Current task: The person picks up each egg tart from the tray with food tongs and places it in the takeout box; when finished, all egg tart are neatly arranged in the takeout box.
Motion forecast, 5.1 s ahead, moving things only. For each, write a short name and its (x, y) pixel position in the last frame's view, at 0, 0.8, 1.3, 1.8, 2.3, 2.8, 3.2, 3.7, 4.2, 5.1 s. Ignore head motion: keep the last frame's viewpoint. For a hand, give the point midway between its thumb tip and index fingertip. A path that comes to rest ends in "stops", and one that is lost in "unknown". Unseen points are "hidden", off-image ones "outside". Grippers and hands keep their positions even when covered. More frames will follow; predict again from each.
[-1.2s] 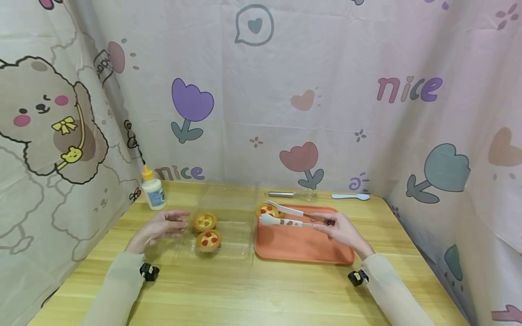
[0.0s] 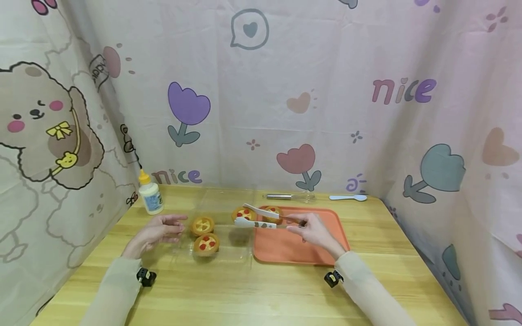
white-tipped food tongs: (273, 220) (258, 223) (253, 224) (252, 224) (256, 224) (256, 223) (260, 223) (271, 223) (281, 219) (297, 216)
egg tart with red topping: (243, 217) (231, 223) (226, 226) stops
right hand: (280, 225) (264, 226) (257, 225) (257, 226) (261, 226) (260, 225) (265, 225) (277, 226) (288, 223) (303, 220)

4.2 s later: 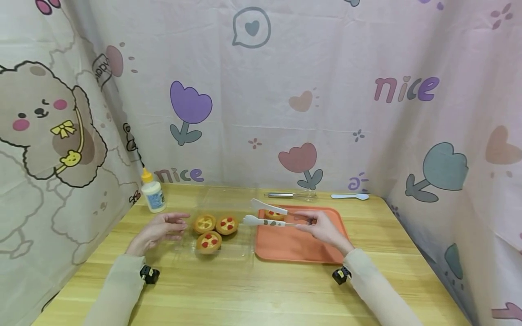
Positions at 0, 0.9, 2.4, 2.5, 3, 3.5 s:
white-tipped food tongs: (282, 217) (298, 214) stops
right hand: (289, 222) (304, 218) stops

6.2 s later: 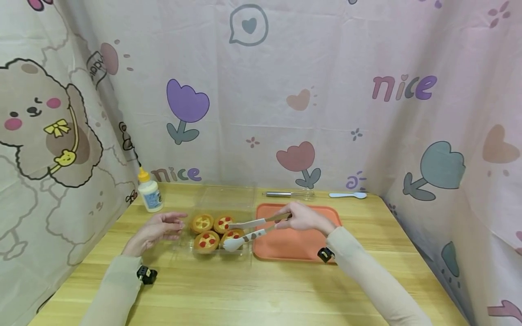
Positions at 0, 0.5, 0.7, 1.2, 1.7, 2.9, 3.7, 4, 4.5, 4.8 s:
white-tipped food tongs: (263, 226) (262, 226) (263, 226) (265, 224) (267, 224) (289, 217) (315, 216) (325, 215) (336, 215) (342, 214)

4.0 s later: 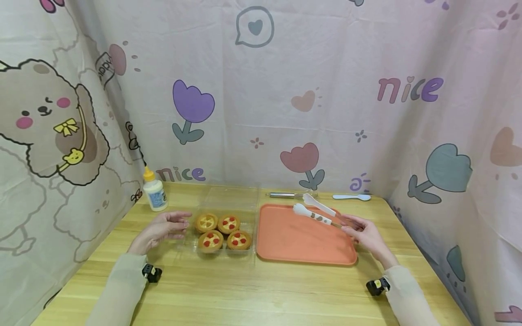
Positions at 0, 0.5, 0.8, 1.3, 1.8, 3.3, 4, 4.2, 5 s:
white-tipped food tongs: (329, 216) (340, 217) (346, 216) (355, 215) (362, 217) (363, 229) stops
right hand: (339, 223) (351, 224) (356, 224) (366, 225) (370, 228) (368, 243) (367, 244) (367, 244) (352, 234)

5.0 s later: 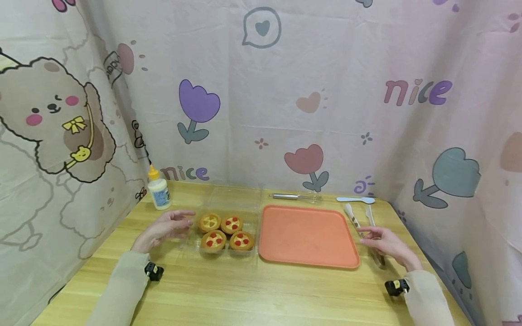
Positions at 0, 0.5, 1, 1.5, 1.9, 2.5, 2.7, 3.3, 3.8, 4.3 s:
left hand: (184, 220) (186, 214) (192, 206) (196, 201) (196, 200) (196, 200) (196, 200) (196, 199) (195, 196) (190, 187)
right hand: (356, 237) (316, 236) (280, 227) (263, 214) (257, 207) (257, 205) (257, 204) (259, 195) stops

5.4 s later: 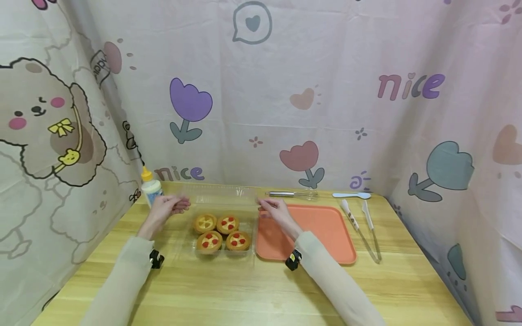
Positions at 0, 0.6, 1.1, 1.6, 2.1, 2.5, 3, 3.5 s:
left hand: (178, 198) (176, 214) (177, 222) (174, 227) (174, 226) (172, 230) stops
right hand: (253, 203) (251, 219) (250, 227) (248, 231) (250, 227) (250, 231) stops

